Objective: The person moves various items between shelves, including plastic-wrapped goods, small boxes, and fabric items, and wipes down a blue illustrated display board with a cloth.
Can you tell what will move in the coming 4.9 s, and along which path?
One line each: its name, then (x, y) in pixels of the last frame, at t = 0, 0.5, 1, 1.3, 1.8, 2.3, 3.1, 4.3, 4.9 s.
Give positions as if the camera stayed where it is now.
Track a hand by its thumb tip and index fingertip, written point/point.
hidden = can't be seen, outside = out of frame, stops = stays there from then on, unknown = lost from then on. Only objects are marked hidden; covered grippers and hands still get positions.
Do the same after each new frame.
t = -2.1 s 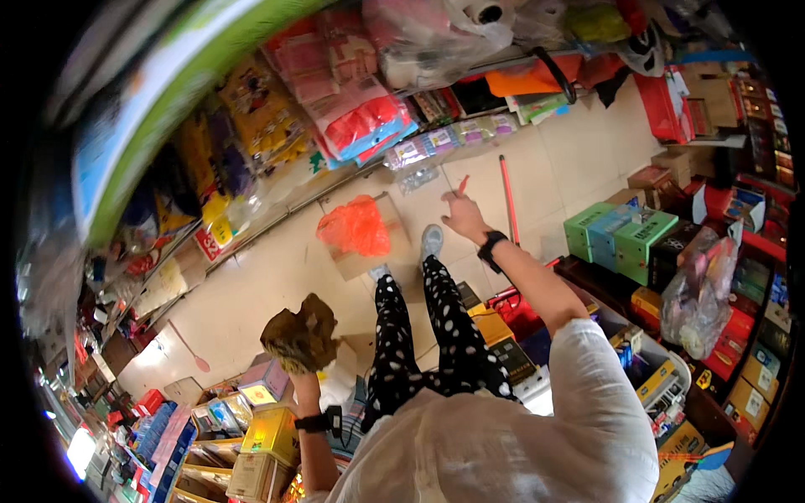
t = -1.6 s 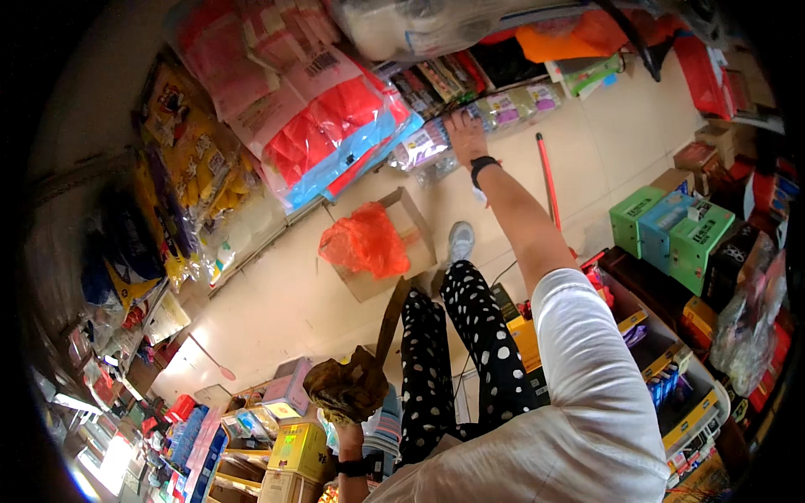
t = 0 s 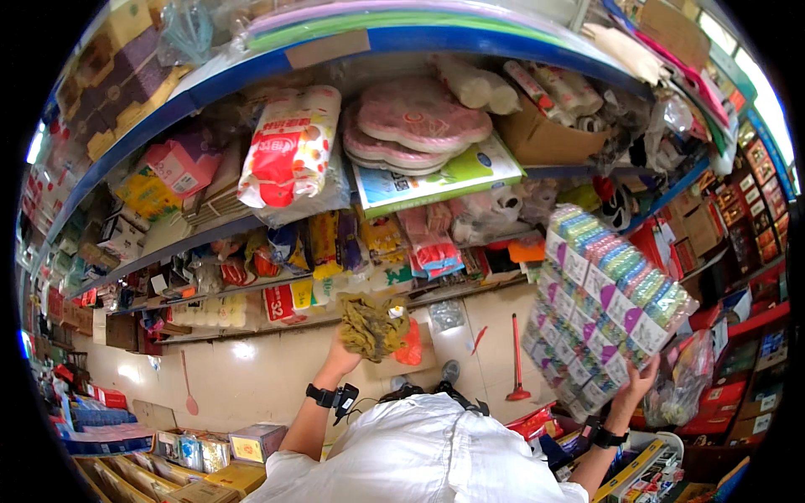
olive-yellow cleaning cloth: (372, 326) (331, 293) (235, 32) (459, 14) (400, 26) (387, 10) outside outside outside
large multicolored scouring pad pack with purple labels: (599, 308) (625, 182) outside outside outside outside outside (579, 34) (559, 35)
long clear pack of pink and green strips: (396, 23) (396, 23) (396, 23) (396, 23) (471, 24) (469, 31) (357, 13) outside outside
left hand: (372, 339)/(368, 322) (329, 322)/(321, 290) (251, 69)/(244, 16) (408, 32)/outside (368, 38)/outside (343, 22)/(341, 3) (219, 10)/outside outside (205, 14)/outside

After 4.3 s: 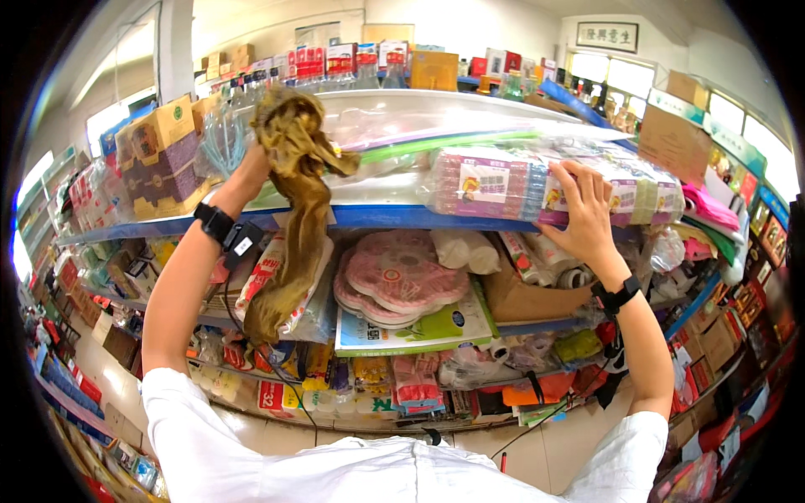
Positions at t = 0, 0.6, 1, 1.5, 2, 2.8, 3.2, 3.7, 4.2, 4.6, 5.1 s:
olive-yellow cleaning cloth: (296, 151) (225, 173) (266, 236) (376, 191) (256, 126) (225, 185) stops
large multicolored scouring pad pack with purple labels: (553, 186) (534, 190) (534, 190) (534, 190) (538, 190) (545, 188) (519, 183) (457, 182) stops
long clear pack of pink and green strips: (421, 142) (412, 147) (434, 125) (530, 139) (440, 122) stops
small clear bag with red and green dotted items: (372, 131) (372, 131) (372, 131) (372, 131) (372, 131) (368, 153) (337, 143) (315, 56) (392, 40) (409, 93) (398, 94)
left hand: (290, 133)/(299, 116) (217, 157)/(216, 133) (255, 222)/(266, 190) (354, 186)/(368, 151) (212, 103)/(220, 73) (347, 168)/(358, 110) (343, 124)/(343, 104) (296, 19)/(299, 14) (371, 0)/(387, 3) (391, 106)/(378, 93) (360, 198)/(379, 110)
right hand: (542, 220)/(551, 165) (454, 128)/(443, 88) (482, 108)/(487, 107) (608, 135)/(609, 109) (620, 182)/(624, 157) (548, 211)/(550, 158) (528, 215)/(526, 155) (441, 211)/(432, 147) (491, 154)/(505, 132) (526, 169)/(528, 155) (537, 139)/(538, 134)

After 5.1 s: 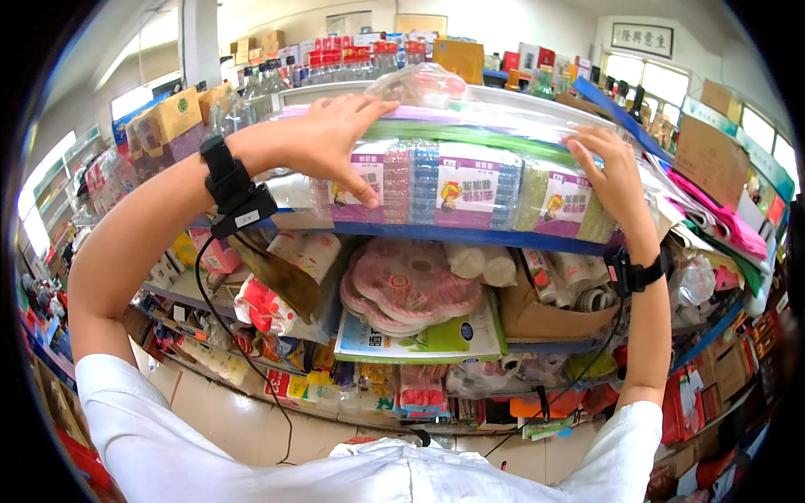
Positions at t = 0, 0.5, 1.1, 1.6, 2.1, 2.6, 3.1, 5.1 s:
olive-yellow cleaning cloth: (270, 262) (270, 262) (215, 182) (117, 216) (389, 439) (495, 452) (513, 452) (510, 484)
left hand: (364, 201)/(390, 103) (256, 122)/(260, 103) (201, 172)/(200, 145) (72, 238)/(64, 200) (339, 476)/(352, 455) (472, 493)/(487, 470) (449, 409)/(450, 395) (198, 434)/(223, 379)
right hand: (569, 145)/(571, 139) (650, 200)/(640, 191) (479, 382)/(478, 377) (372, 428)/(367, 404) (346, 484)/(403, 434) (493, 467)/(510, 440) (525, 455)/(531, 433) (504, 488)/(519, 472)

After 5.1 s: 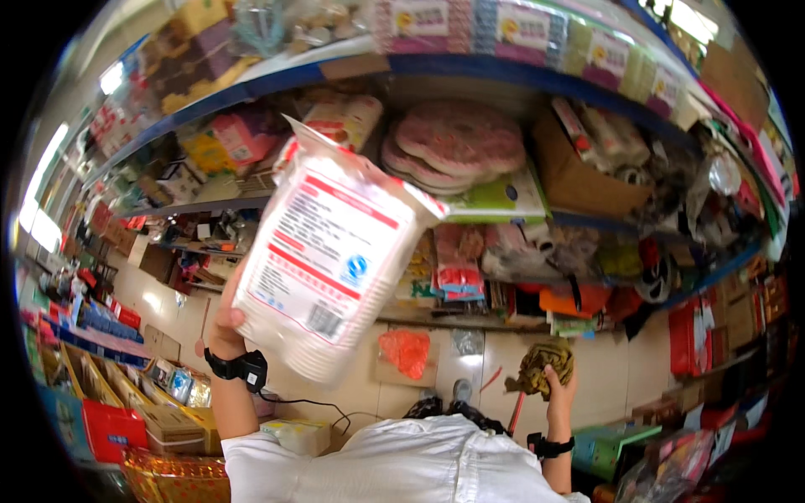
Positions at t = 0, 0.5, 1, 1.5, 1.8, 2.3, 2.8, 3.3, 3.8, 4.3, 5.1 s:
olive-yellow cleaning cloth: (545, 368) (549, 356) (570, 376) (561, 358) (553, 355) (548, 350) (561, 308) (580, 289) (563, 207) (497, 193) (507, 260)
pack of white disposable bowls: (327, 258) (190, 27) (245, 6) (248, 21) stops
pink flower-shaped peg hanger: (459, 138) (459, 138) (459, 138) (459, 138) (459, 138) (459, 138) (461, 127) (474, 155) (468, 214) (463, 217) (469, 210)
left hand: (232, 309)/(258, 249) (171, 76)/(166, 71) (254, 38)/(212, 34) (266, 49)/(227, 53) (321, 85)/(297, 55) (410, 158)/(409, 161) (416, 129)/(419, 137) (407, 192)/(406, 183) (413, 253)/(412, 241) (413, 251)/(418, 239) (409, 249)/(420, 236)
right hand: (547, 364)/(559, 349) (554, 355)/(567, 339) (579, 368)/(593, 364) (568, 352)/(583, 343) (557, 353)/(569, 340) (552, 345)/(563, 333) (564, 311)/(570, 294) (582, 289)/(587, 272) (568, 217)/(575, 186) (499, 220)/(497, 182) (528, 278)/(518, 268)

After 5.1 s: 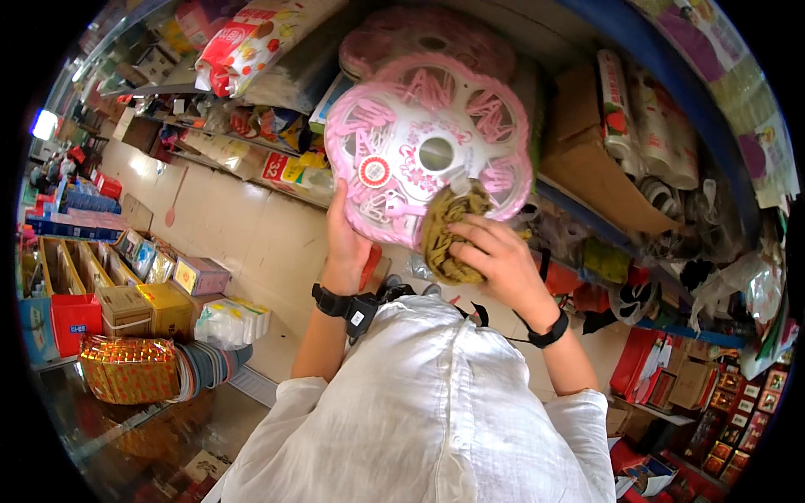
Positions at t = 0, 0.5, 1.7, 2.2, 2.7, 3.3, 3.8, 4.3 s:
olive-yellow cleaning cloth: (453, 231) (487, 229) (510, 237) (511, 208) (507, 172) (492, 109) (539, 239) (537, 265)
pink flower-shaped peg hanger: (430, 151) (429, 154) (434, 150) (431, 151) (430, 151) (425, 153) (438, 118) (433, 38)
left hand: (338, 178)/(364, 162) (337, 176)/(359, 159) (334, 174)/(356, 158) (335, 173)/(359, 157) (339, 173)/(358, 158) (341, 173)/(358, 159) (318, 132)/(340, 119) (344, 32)/(364, 27)
right hand: (472, 263)/(460, 249) (490, 254)/(487, 238) (523, 252)/(522, 230) (519, 227)/(527, 197) (521, 184)/(523, 149) (509, 111)/(512, 75) (552, 245)/(560, 220) (548, 270)/(560, 245)

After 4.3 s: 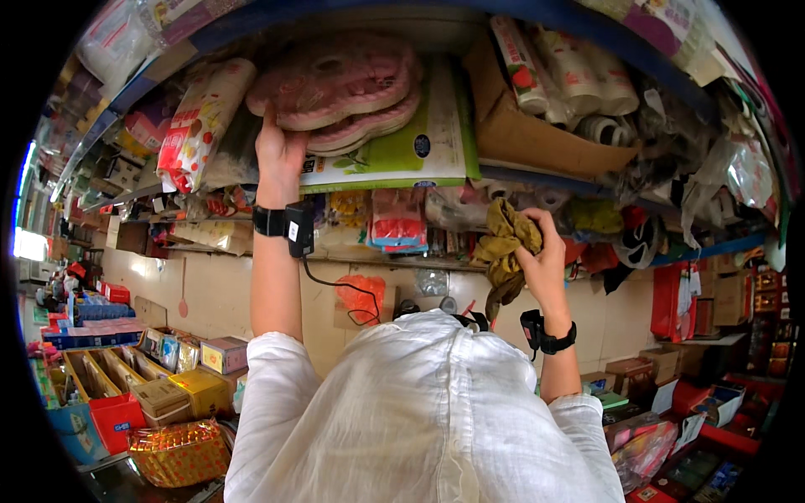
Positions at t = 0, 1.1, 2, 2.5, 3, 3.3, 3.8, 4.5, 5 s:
olive-yellow cleaning cloth: (507, 245) (427, 167) (452, 88) (438, 173) (455, 99) (449, 117) (443, 177) (450, 110) (427, 213)
pink flower-shaped peg hanger: (333, 79) (321, 103) stops
left hand: (265, 102)/(281, 89) (391, 173)/(401, 170) (385, 216)/(395, 213) stops
right hand: (520, 245)/(522, 217) (441, 188)/(433, 148) (451, 117)/(449, 115) (459, 185)/(459, 177) (448, 113)/(451, 115) (450, 149)/(451, 147) (454, 186)/(453, 179) (447, 149)/(447, 142) (448, 230)/(445, 217)

